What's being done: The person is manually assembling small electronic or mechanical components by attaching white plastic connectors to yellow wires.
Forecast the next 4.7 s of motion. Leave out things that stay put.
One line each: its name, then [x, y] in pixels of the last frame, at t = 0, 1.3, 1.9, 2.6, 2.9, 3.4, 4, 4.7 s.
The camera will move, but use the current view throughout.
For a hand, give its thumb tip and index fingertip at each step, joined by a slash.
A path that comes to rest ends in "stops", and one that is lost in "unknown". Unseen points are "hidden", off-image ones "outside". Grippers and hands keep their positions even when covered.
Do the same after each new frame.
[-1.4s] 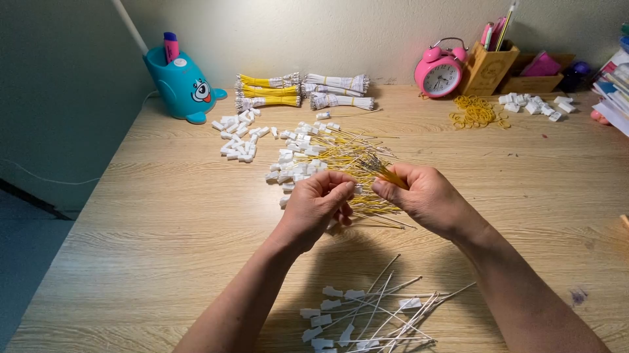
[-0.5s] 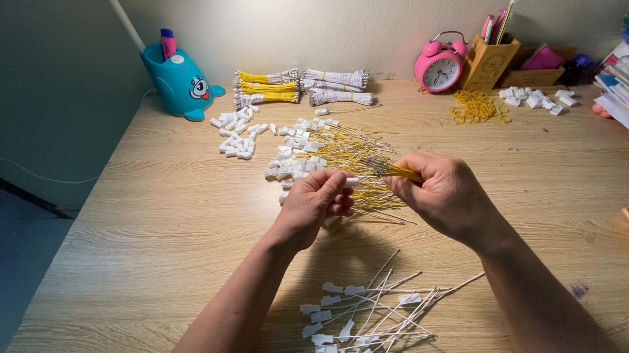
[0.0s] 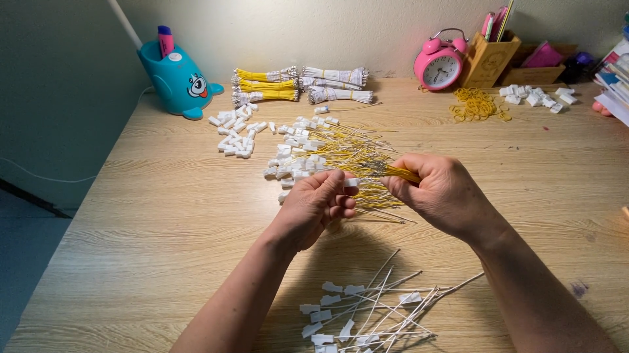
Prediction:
bunch of yellow wires: [399, 173] [385, 177] [478, 111] [408, 158] [398, 167] [393, 168] [392, 168] [405, 167]
white connector with white wire: [332, 286] [332, 286] [332, 286] [345, 228] [356, 181] [357, 184] [355, 181] [348, 177]
left hand: [343, 169]/[355, 178] [349, 171]/[356, 177] [325, 200]/[306, 162] [343, 237]/[348, 222] [351, 172]/[354, 166] [352, 172]/[355, 174] [350, 172]/[352, 169] [341, 167]/[347, 168]
right hand: [391, 184]/[387, 187] [370, 188]/[370, 186] [462, 110]/[459, 127] [390, 160]/[391, 177] [376, 171]/[390, 193] [367, 180]/[375, 183] [366, 178]/[372, 179] [383, 183]/[388, 186]

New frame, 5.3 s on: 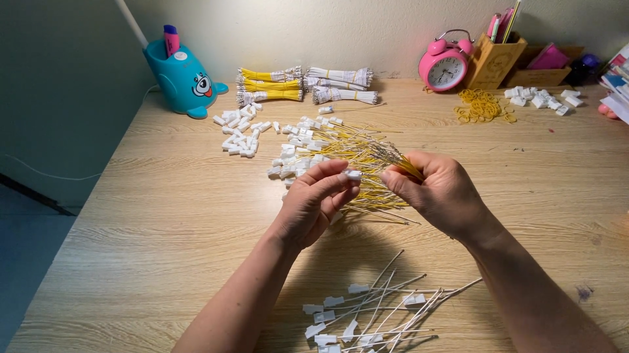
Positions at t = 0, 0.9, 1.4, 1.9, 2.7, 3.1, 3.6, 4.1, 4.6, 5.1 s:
bunch of yellow wires: [409, 168] [405, 169] [404, 170] [396, 177] [395, 178] [465, 123] [471, 123] [429, 150] [397, 167] [404, 166]
white connector with white wire: [354, 176] [355, 179] [354, 179] [359, 181] [361, 180] [318, 160] hidden hidden hidden hidden
white connector with white wire: [359, 288] [359, 288] [359, 288] [359, 288] [359, 288] [359, 288] [362, 287] [360, 191] [361, 183] [359, 183]
left hand: [346, 177]/[346, 164] [346, 176]/[348, 164] [346, 176]/[349, 164] [352, 178]/[354, 166] [352, 179]/[352, 168] [316, 157]/[314, 151] [360, 296]/[361, 284] [356, 197]/[365, 188] [364, 177]/[364, 169] [356, 173]/[358, 170]
right hand: [388, 180]/[393, 189] [391, 181]/[396, 185] [391, 183]/[397, 187] [384, 183]/[383, 179] [372, 186]/[378, 178] [441, 126]/[436, 138] [449, 120]/[450, 135] [406, 153]/[413, 176] [383, 174]/[388, 194] [382, 176]/[385, 183]

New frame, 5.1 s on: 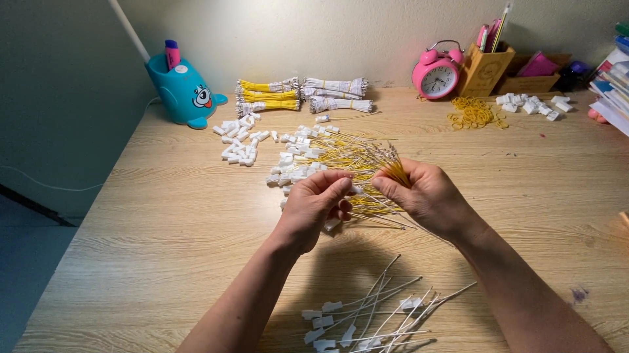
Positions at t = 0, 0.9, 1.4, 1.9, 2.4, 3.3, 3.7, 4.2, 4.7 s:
bunch of yellow wires: [397, 173] [405, 174] [402, 177] [393, 182] [389, 184] [395, 177] [395, 179] [391, 181] [411, 157]
white connector with white wire: [355, 189] [348, 182] [349, 183] [353, 184] [356, 187] [356, 186] [358, 190] [359, 191] [336, 182]
left hand: [351, 179]/[354, 176] [339, 182]/[342, 172] [339, 182]/[344, 173] [343, 183]/[347, 176] [347, 184]/[349, 178] [349, 185]/[349, 175] [349, 189]/[350, 180] [350, 191]/[350, 181] [337, 183]/[335, 173]
right hand: [377, 182]/[379, 189] [383, 188]/[398, 197] [390, 188]/[396, 188] [379, 194]/[382, 183] [371, 195]/[378, 192] [373, 187]/[375, 191] [374, 195]/[373, 193] [368, 191]/[371, 195] [396, 155]/[390, 171]

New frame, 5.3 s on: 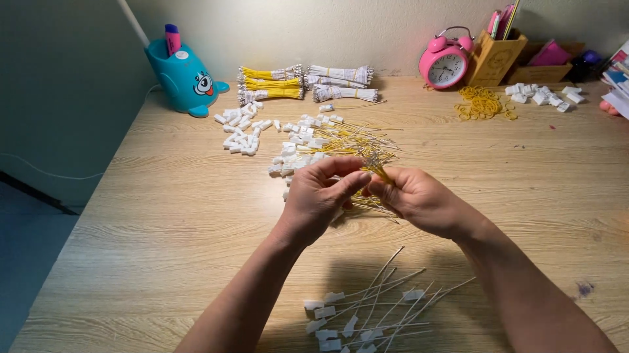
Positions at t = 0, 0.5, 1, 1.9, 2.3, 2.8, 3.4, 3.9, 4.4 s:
bunch of yellow wires: [381, 174] [381, 169] [378, 174] [391, 175] [393, 187] [418, 175] [418, 180] [414, 172] [400, 154]
white connector with white wire: [334, 296] [334, 296] [334, 296] [334, 296] [334, 296] [334, 296] [332, 297] [337, 296] [345, 180]
left hand: [368, 175]/[364, 162] [352, 165]/[354, 164] [354, 170]/[354, 161] [357, 177]/[358, 179] [353, 186]/[356, 189] [338, 291]/[341, 280] [328, 288]/[331, 292] [336, 292]/[331, 294] [354, 187]/[353, 172]
right hand: [367, 177]/[363, 198] [370, 167]/[374, 188] [364, 180]/[379, 199] [365, 180]/[371, 186] [358, 193]/[366, 194] [396, 174]/[401, 186] [395, 185]/[396, 190] [390, 178]/[395, 188] [385, 166]/[392, 178]

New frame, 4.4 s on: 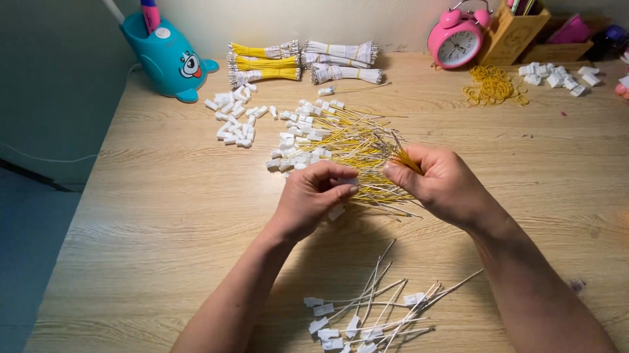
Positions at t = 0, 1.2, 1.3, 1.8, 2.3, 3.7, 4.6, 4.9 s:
bunch of yellow wires: [406, 160] [399, 173] [399, 173] [399, 177] [394, 179] [523, 196] [525, 179] [443, 182]
white connector with white wire: [347, 182] [356, 180] [356, 180] [357, 183] [360, 189] hidden hidden hidden
white connector with white wire: [415, 299] [415, 299] [415, 299] [415, 299] [415, 299] [415, 299] [433, 269] [377, 200]
left hand: [356, 190]/[355, 174] [349, 182]/[351, 169] [349, 182]/[351, 168] [351, 184]/[354, 171] [354, 188]/[357, 177] [325, 301]/[330, 288] [428, 276]/[437, 263] [377, 201]/[381, 187]
right hand: [390, 172]/[397, 185] [381, 188]/[386, 190] [381, 189]/[384, 190] [386, 189]/[388, 193] [384, 193]/[385, 195] [513, 191]/[505, 186] [510, 176]/[502, 178] [422, 186]/[424, 195]

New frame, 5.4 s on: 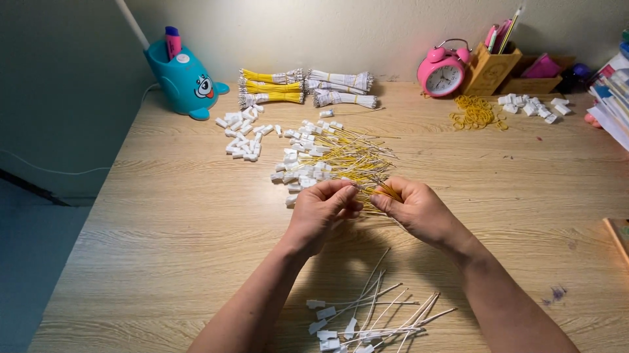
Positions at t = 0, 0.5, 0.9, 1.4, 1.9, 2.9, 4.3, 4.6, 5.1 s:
bunch of yellow wires: [389, 192] [392, 188] [403, 185] [399, 190] [395, 194] [475, 151] [414, 200] [407, 201] [396, 195]
white connector with white wire: [354, 191] [355, 197] [356, 197] [356, 194] [361, 196] [329, 172] hidden hidden hidden
white connector with white wire: [316, 304] [316, 304] [316, 304] [316, 304] [316, 304] [316, 304] [352, 212] [360, 214] [353, 212]
left hand: [355, 188]/[356, 185] [355, 189]/[357, 191] [353, 189]/[357, 180] [346, 187]/[348, 176] [353, 191]/[354, 179] [329, 176]/[329, 165] [356, 208]/[360, 196] [370, 205]/[369, 200] [357, 199]/[360, 199]
right hand: [374, 199]/[376, 205] [372, 196]/[374, 194] [386, 189]/[386, 192] [384, 200]/[386, 201] [383, 201]/[383, 206] [457, 148]/[447, 154] [397, 206]/[398, 211] [393, 209]/[396, 216] [386, 195]/[386, 214]

